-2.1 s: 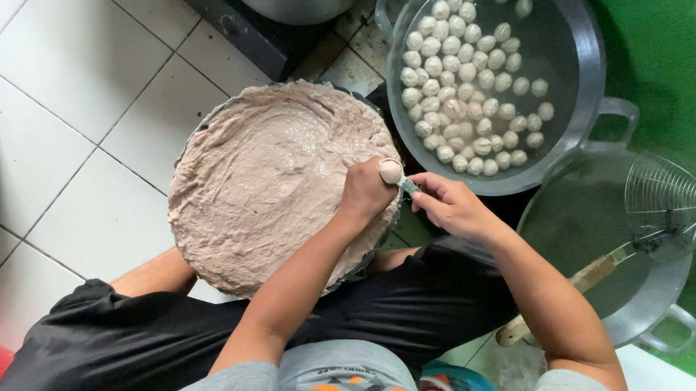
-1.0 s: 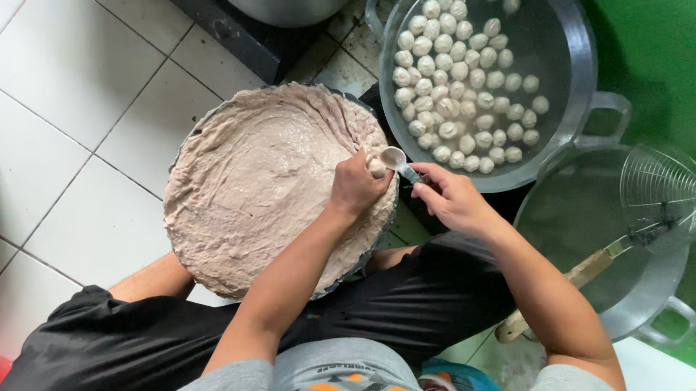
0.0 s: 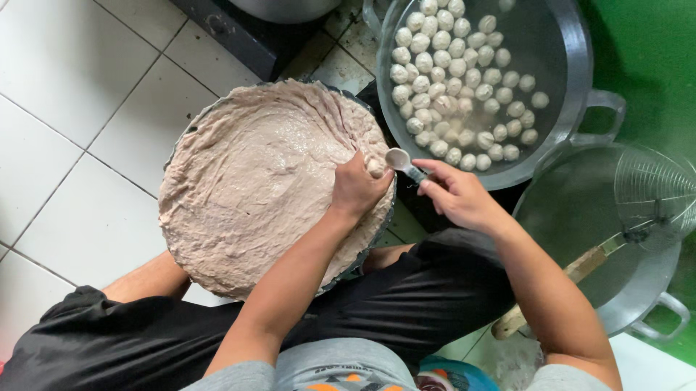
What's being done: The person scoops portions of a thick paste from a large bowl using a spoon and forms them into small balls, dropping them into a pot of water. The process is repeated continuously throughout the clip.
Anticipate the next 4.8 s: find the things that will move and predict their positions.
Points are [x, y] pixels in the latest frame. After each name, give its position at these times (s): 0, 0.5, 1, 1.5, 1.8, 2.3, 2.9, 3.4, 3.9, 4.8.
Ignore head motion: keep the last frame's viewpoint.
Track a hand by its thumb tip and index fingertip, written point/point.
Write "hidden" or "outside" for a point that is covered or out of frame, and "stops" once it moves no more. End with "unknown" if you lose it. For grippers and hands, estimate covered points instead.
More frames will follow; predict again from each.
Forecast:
small metal scoop spoon with green handle: [409, 168] [419, 161] [415, 162] [409, 171] [481, 131] [475, 123] [396, 173] [465, 135] [401, 176] [412, 168]
left hand: [391, 166]/[375, 162] [392, 176]/[367, 167] [393, 172]/[370, 170] [384, 176]/[358, 170] [288, 127]/[239, 124] [374, 145]/[345, 149] [392, 166]/[381, 161] [397, 169]/[369, 163] [396, 171]/[386, 167] [397, 168]/[379, 165]
right hand: [426, 187]/[416, 165] [431, 177]/[421, 160] [431, 179]/[420, 161] [424, 183]/[410, 173] [482, 146]/[488, 125] [473, 145]/[485, 125] [412, 189]/[403, 174] [468, 154]/[473, 136] [415, 192]/[404, 175] [428, 188]/[418, 171]

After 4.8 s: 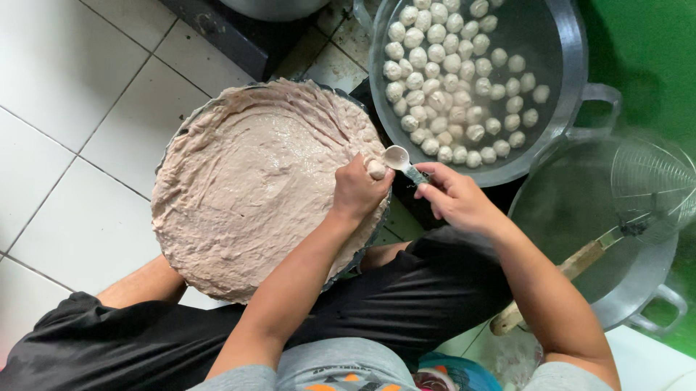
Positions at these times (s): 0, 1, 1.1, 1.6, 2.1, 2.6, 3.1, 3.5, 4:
small metal scoop spoon with green handle: [408, 168] [460, 127] [453, 130] [394, 176] [453, 132] [388, 183] [472, 130] [479, 120] [395, 172]
left hand: [392, 169]/[374, 166] [394, 174]/[371, 174] [393, 166]/[374, 169] [388, 171]/[380, 166] [393, 176]/[372, 173] [385, 177]/[374, 173] [305, 176]/[275, 173] [370, 163]/[347, 164] [388, 164]/[374, 160]
right hand: [423, 188]/[413, 171] [463, 145]/[468, 135] [457, 150]/[460, 143] [408, 191]/[399, 182] [459, 153]/[460, 139] [402, 196]/[389, 189] [473, 146]/[477, 129] [475, 140]/[482, 126] [408, 189]/[398, 172]

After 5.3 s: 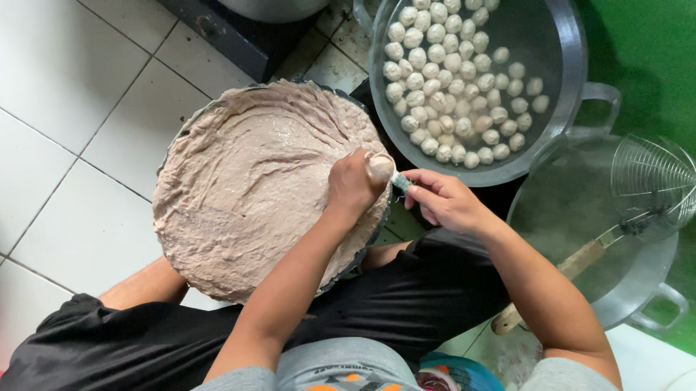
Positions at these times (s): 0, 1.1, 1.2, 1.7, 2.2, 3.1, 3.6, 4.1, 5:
small metal scoop spoon with green handle: [396, 177] [390, 166] [406, 142] [431, 105] [381, 170] [389, 163] [394, 148] [431, 106] [389, 146]
left hand: [386, 171]/[371, 162] [378, 168]/[354, 156] [373, 162]/[350, 162] [376, 170]/[358, 169] [372, 160]/[364, 158] [379, 166]/[360, 161] [349, 153]/[324, 157] [357, 157]/[323, 152] [376, 153]/[352, 150]
right hand: [413, 189]/[397, 179] [408, 181]/[393, 166] [419, 160]/[409, 141] [435, 124]/[439, 110] [395, 183]/[388, 172] [403, 175]/[398, 163] [409, 159]/[400, 151] [438, 123]/[443, 110] [404, 159]/[392, 148]

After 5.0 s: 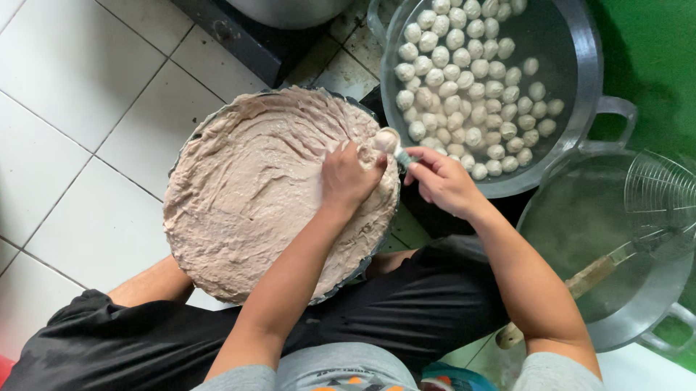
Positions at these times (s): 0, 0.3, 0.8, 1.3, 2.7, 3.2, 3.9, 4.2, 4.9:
small metal scoop spoon with green handle: [399, 154] [437, 121] [380, 170] [450, 107] [393, 157] [410, 142] [407, 132] [430, 120] [397, 143]
left hand: [386, 161]/[362, 157] [390, 166]/[362, 164] [376, 161]/[368, 156] [281, 163]/[232, 159] [380, 161]/[358, 158] [383, 157]/[364, 156] [380, 166]/[353, 167] [382, 160]/[360, 163] [377, 162]/[353, 153]
right hand: [414, 168]/[402, 156] [440, 138]/[441, 119] [393, 183]/[379, 168] [451, 122]/[459, 100] [408, 170]/[398, 161] [421, 160]/[415, 148] [416, 150]/[410, 131] [435, 134]/[433, 114] [409, 160]/[397, 144]

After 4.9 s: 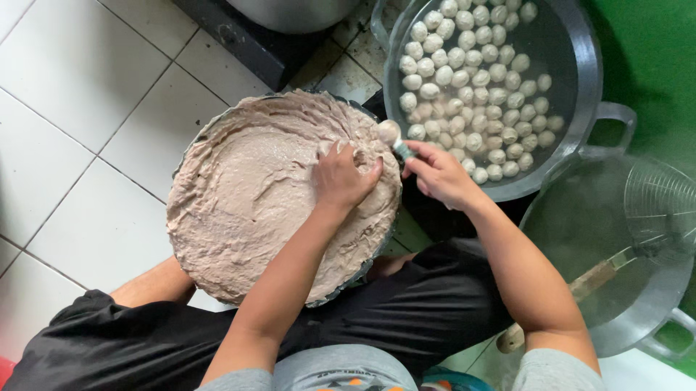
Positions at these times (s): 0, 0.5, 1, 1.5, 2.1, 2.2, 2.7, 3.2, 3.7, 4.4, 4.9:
small metal scoop spoon with green handle: [399, 146] [428, 119] [385, 169] [427, 133] [392, 164] [407, 148] [392, 163] [399, 155] [398, 158] [428, 127] [479, 109]
left hand: [379, 164]/[355, 155] [379, 160]/[363, 162] [379, 159]/[369, 157] [385, 165]/[364, 168] [383, 169]/[363, 164] [382, 169]/[355, 169] [380, 163]/[363, 158] [383, 171]/[360, 165] [378, 166]/[361, 161] [334, 180]/[293, 168] [226, 160]/[187, 170]
right hand: [411, 163]/[399, 146] [433, 139]/[434, 125] [400, 180]/[388, 168] [433, 148]/[432, 131] [404, 177]/[391, 163] [417, 163]/[409, 144] [404, 181]/[393, 160] [410, 171]/[399, 153] [410, 173]/[401, 154] [430, 145]/[429, 126] [472, 128]/[484, 108]

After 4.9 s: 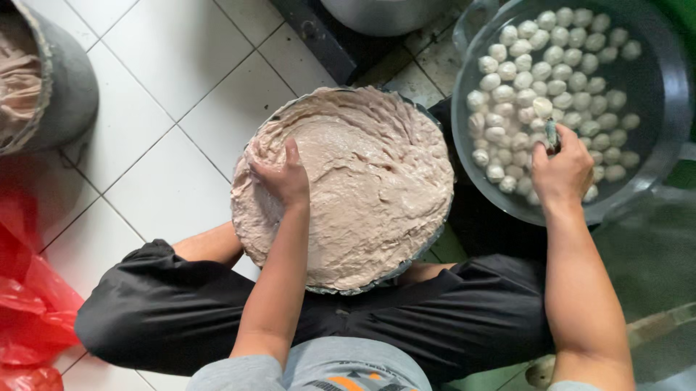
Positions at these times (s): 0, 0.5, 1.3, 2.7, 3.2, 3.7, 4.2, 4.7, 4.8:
small metal scoop spoon with green handle: [549, 126] [502, 141] [467, 158] [483, 150] [443, 176] [512, 138] [461, 166] [473, 157] [494, 146]
left hand: [291, 139]/[253, 144] [435, 160]/[418, 162] [439, 166]/[413, 158] [441, 167]/[421, 165] [436, 169]/[425, 164] [441, 182]/[416, 167] [445, 165]/[429, 159] [441, 173]/[415, 164] [445, 177]/[417, 163]
right hand: [539, 144]/[555, 126] [500, 159]/[502, 149] [473, 175]/[466, 159] [488, 166]/[486, 149] [456, 192]/[443, 180] [512, 158]/[520, 139] [473, 180]/[466, 169] [482, 171]/[475, 160] [498, 161]/[499, 148]

